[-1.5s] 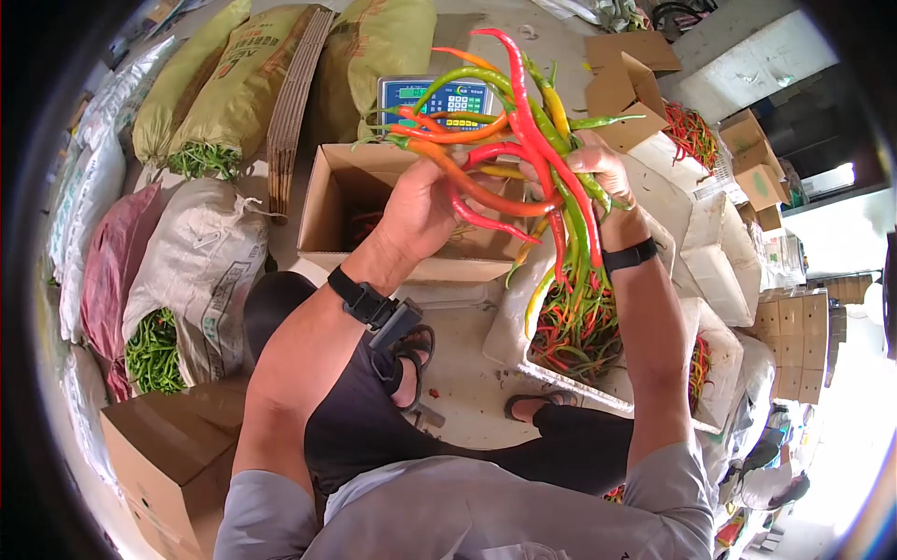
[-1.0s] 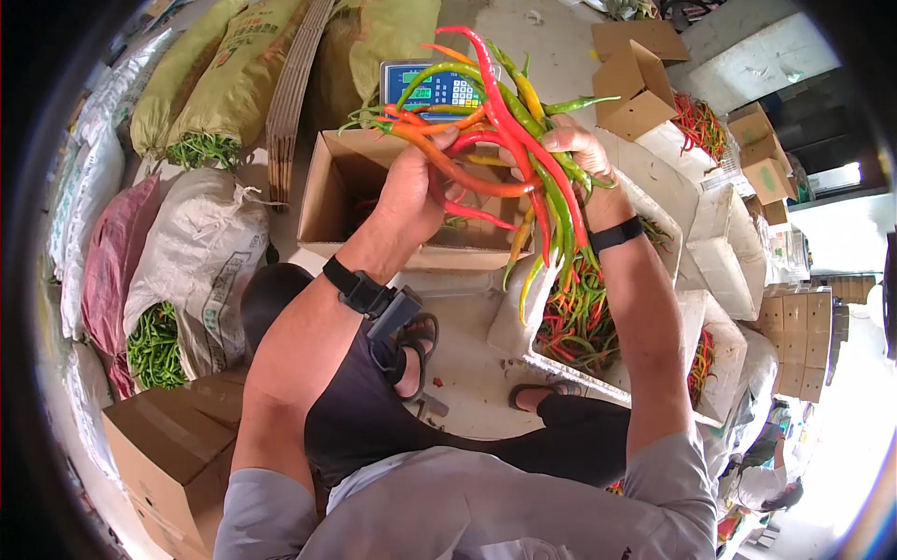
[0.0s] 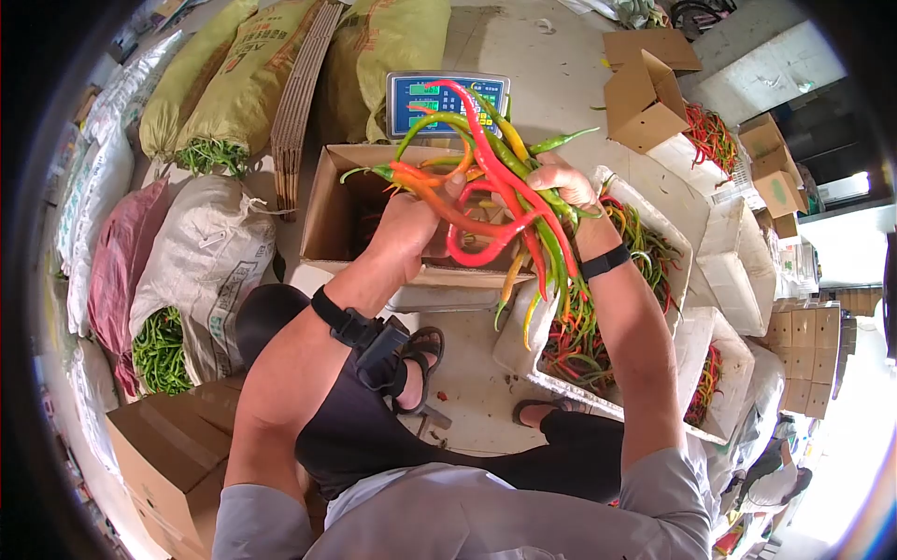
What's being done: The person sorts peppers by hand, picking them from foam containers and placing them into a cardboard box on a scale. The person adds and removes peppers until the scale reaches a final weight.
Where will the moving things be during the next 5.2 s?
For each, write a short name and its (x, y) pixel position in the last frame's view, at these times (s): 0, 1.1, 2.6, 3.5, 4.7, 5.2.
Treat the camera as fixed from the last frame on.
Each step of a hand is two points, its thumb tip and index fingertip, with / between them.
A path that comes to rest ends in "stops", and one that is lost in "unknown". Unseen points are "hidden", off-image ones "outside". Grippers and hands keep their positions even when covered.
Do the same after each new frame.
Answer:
bunch of mixed green, red and orange peppers: (516, 185) (505, 191) (510, 209) (512, 214) (449, 212) (429, 209)
curved long red peppers: (469, 231) (406, 240) (489, 352) (415, 233) (430, 306) (430, 303)
left hand: (460, 173)/(463, 198) (425, 178)/(422, 179) (533, 306)/(507, 314) (424, 146)/(431, 136) (475, 226)/(479, 244) (477, 229)/(487, 227)
right hand: (531, 176)/(496, 168) (522, 186)/(484, 177) (515, 186)/(493, 192) (504, 208)/(473, 181) (402, 192)/(414, 196) (384, 208)/(393, 207)

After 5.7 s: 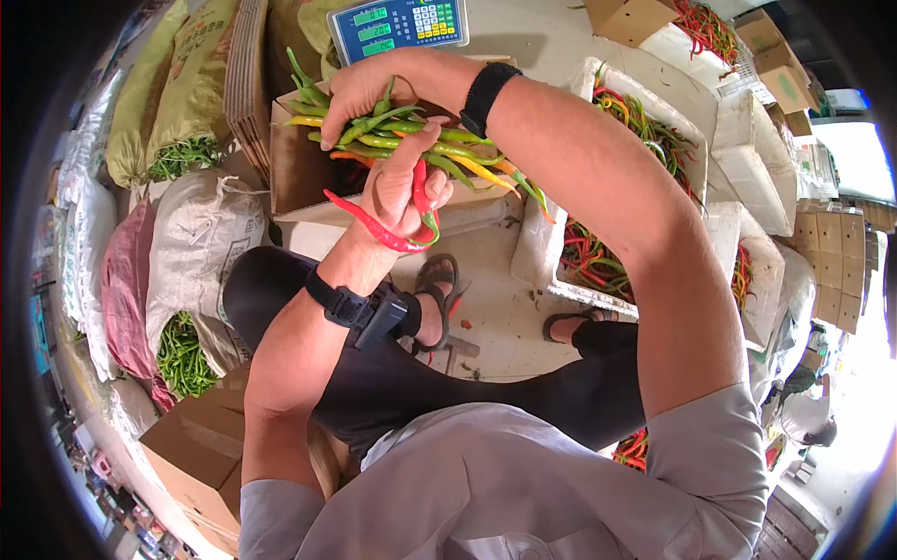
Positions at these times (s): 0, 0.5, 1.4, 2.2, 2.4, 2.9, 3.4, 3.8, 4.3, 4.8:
bunch of mixed green, red and orange peppers: (399, 137) (387, 136) (365, 137) (419, 147) stops
curved long red peppers: (399, 227) (406, 223) (428, 189) (507, 302) (515, 281) (614, 240) hidden hidden hidden hidden
left hand: (433, 125)/(449, 122) (432, 124)/(442, 122) (441, 120)/(439, 135) (542, 252)/(530, 261) (541, 235)/(530, 247) (594, 209)/(586, 211) (590, 235)/(587, 235) (599, 260)/(596, 262) (599, 270)/(592, 272) (594, 275)/(588, 275)
right hand: (327, 152)/(335, 147) (326, 154)/(332, 150) (365, 43)/(379, 53) (658, 191)/(652, 184) (681, 213)/(677, 207) (616, 251)/(606, 249) (678, 229)/(678, 225) (656, 185)/(660, 183) (628, 185)/(634, 181) (686, 199)/(677, 203)

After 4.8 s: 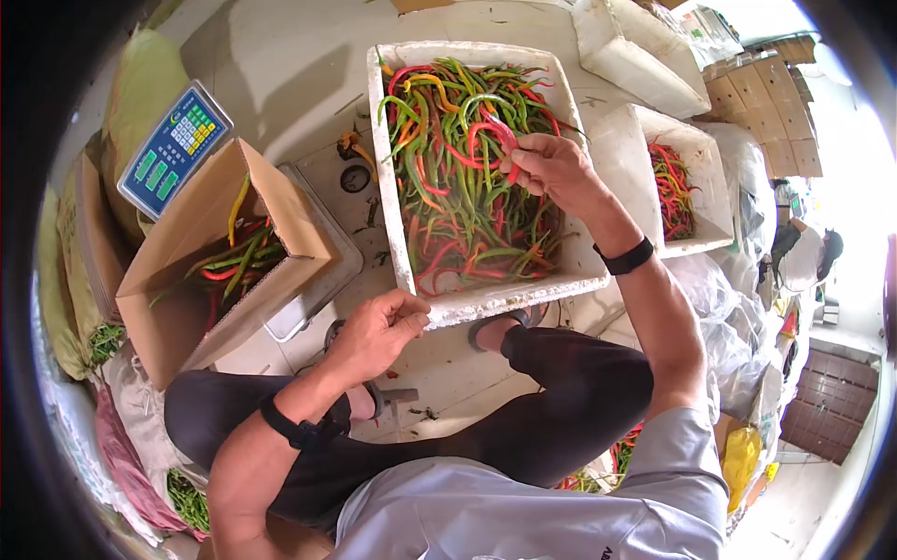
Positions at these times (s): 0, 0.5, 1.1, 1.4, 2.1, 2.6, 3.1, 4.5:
small red pepper: (505, 140) (695, 129) hidden hidden hidden hidden hidden hidden
left hand: (424, 319)/(424, 317) (432, 318)/(432, 316) (417, 298)/(415, 297) (414, 303)/(414, 298) (417, 324)/(417, 319) (418, 325)/(418, 316) (415, 326)/(416, 319) (417, 331)/(416, 324)
right hand: (514, 151)/(507, 162) (666, 129)/(653, 123) (448, 115)/(462, 86) (397, 114)/(432, 71) (494, 108)/(483, 92) (463, 78)/(473, 86) (440, 98)/(461, 94) (446, 109)/(462, 106)

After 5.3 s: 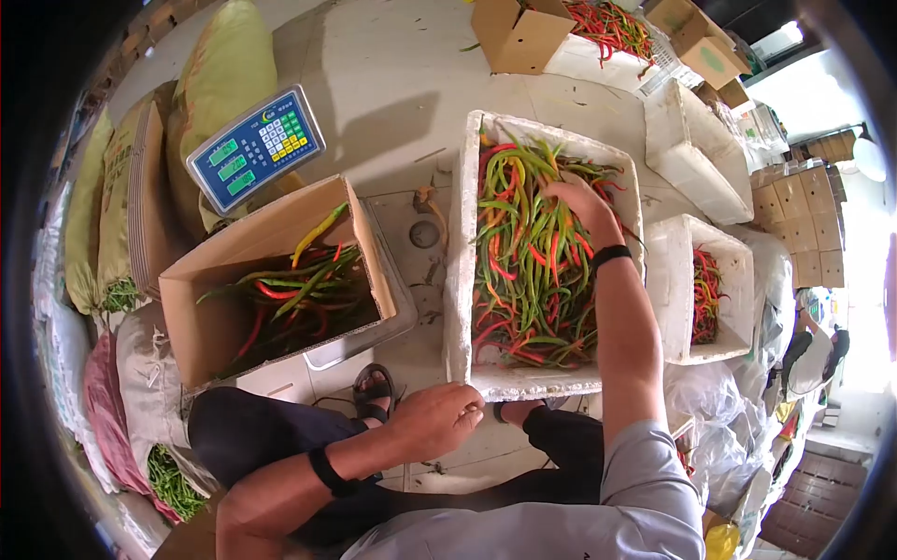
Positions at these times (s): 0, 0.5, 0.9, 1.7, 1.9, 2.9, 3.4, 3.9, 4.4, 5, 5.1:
bunch of green and yellow peppers: (544, 179) (585, 173) (572, 171) (515, 243) (501, 248) (443, 274) (433, 285) (382, 254) (332, 240) (238, 253) (230, 261)
long green pepper: hidden hidden hidden hidden hidden hidden hidden hidden (411, 270) (478, 234) (503, 205)
left hand: (477, 418)/(475, 408) (474, 419)/(473, 406) (450, 356)/(451, 348) (468, 416)/(464, 376) (522, 423)/(493, 321) (464, 331)/(485, 293) (469, 311)/(476, 291) (359, 247)/(386, 229) (280, 243)/(293, 228) (185, 278)/(179, 270) (175, 287)/(170, 280)
right hand: (545, 193)/(540, 190) (598, 202)/(591, 182) (592, 225)/(611, 180) (524, 348)/(563, 300) (513, 349)/(549, 294) (500, 371)/(540, 315) (495, 348)/(491, 316) (520, 353)/(515, 311) (428, 365)/(438, 358) (454, 374)/(449, 356) (445, 362)/(436, 344)

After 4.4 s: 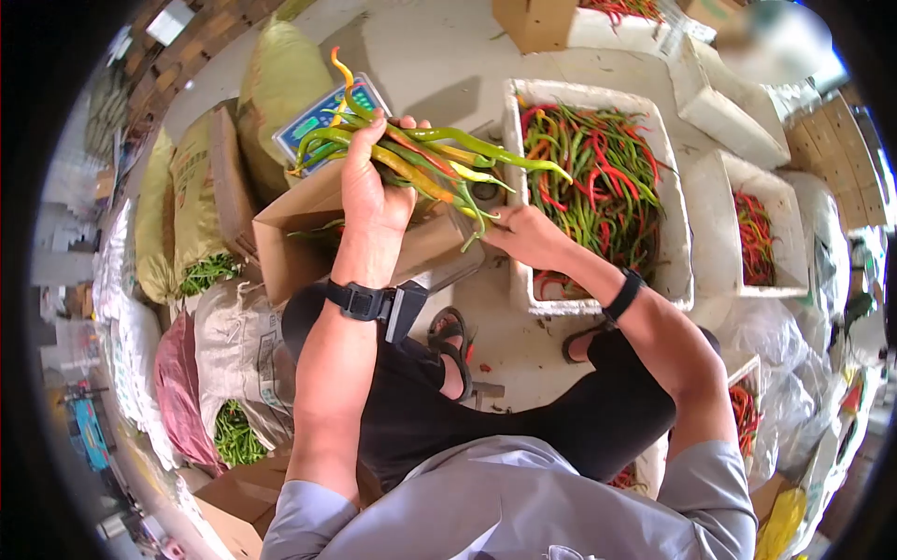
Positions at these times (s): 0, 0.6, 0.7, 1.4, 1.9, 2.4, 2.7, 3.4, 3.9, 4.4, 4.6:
bunch of green and yellow peppers: (406, 154) (337, 175) (331, 181) (349, 208) (348, 219) (378, 210) stops
long green pepper: (474, 210) (527, 174) (543, 145) (435, 76) (407, 132) (411, 172) (411, 172) hidden hidden hidden hidden
bunch of yellow, orange, red and green peppers: hidden hidden hidden hidden hidden hidden hidden (552, 127) (556, 129) (588, 132) (622, 134)
left hand: (377, 119)/(385, 116) (298, 166)/(292, 165) (289, 172)/(284, 172) (288, 209)/(292, 208) (304, 213)/(317, 215) (364, 198)/(367, 186) (346, 156)/(346, 148) (438, 167)/(443, 162) (457, 181)/(461, 176) (473, 189)/(479, 187) (483, 194)/(488, 194)
right hand: (486, 238)/(495, 239) (504, 229)/(500, 222) (495, 214)/(488, 208) (377, 159)/(379, 141) (357, 165)/(355, 147) (416, 117)/(419, 100) (573, 143)/(578, 120) (536, 150)/(571, 133) (551, 153)/(570, 139) (591, 130)/(592, 124) (627, 130)/(626, 120)

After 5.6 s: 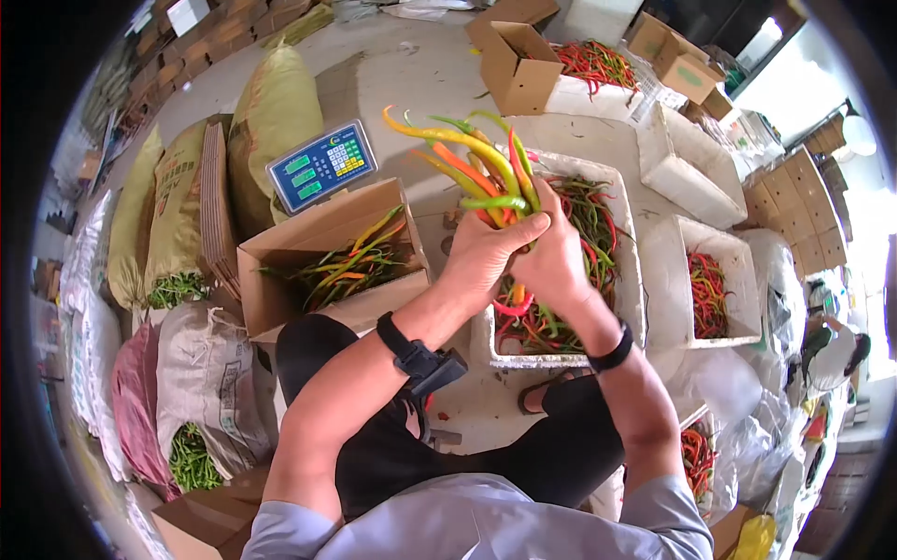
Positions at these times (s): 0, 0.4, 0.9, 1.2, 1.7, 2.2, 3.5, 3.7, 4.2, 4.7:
bunch of yellow, orange, red and green peppers: (498, 189) (459, 178) (421, 187) (391, 185) (346, 163) (288, 175) (363, 251) stops
left hand: (540, 223)/(535, 199) (500, 215)/(495, 182) (402, 159)/(422, 147) (347, 140)/(371, 133) (354, 146)/(334, 138) (283, 154)/(265, 157) (288, 241)/(294, 233) (258, 240)/(260, 233) (383, 179)/(391, 175) (451, 237)/(452, 228)
right hand: (508, 241)/(536, 175) (480, 250)/(506, 192) (551, 211)/(551, 194) (515, 247)/(506, 228) (470, 282)/(465, 259) (464, 295)/(460, 276) (468, 299)/(464, 278) (486, 290)/(483, 268) (570, 264)/(583, 237) (566, 258)/(580, 219)

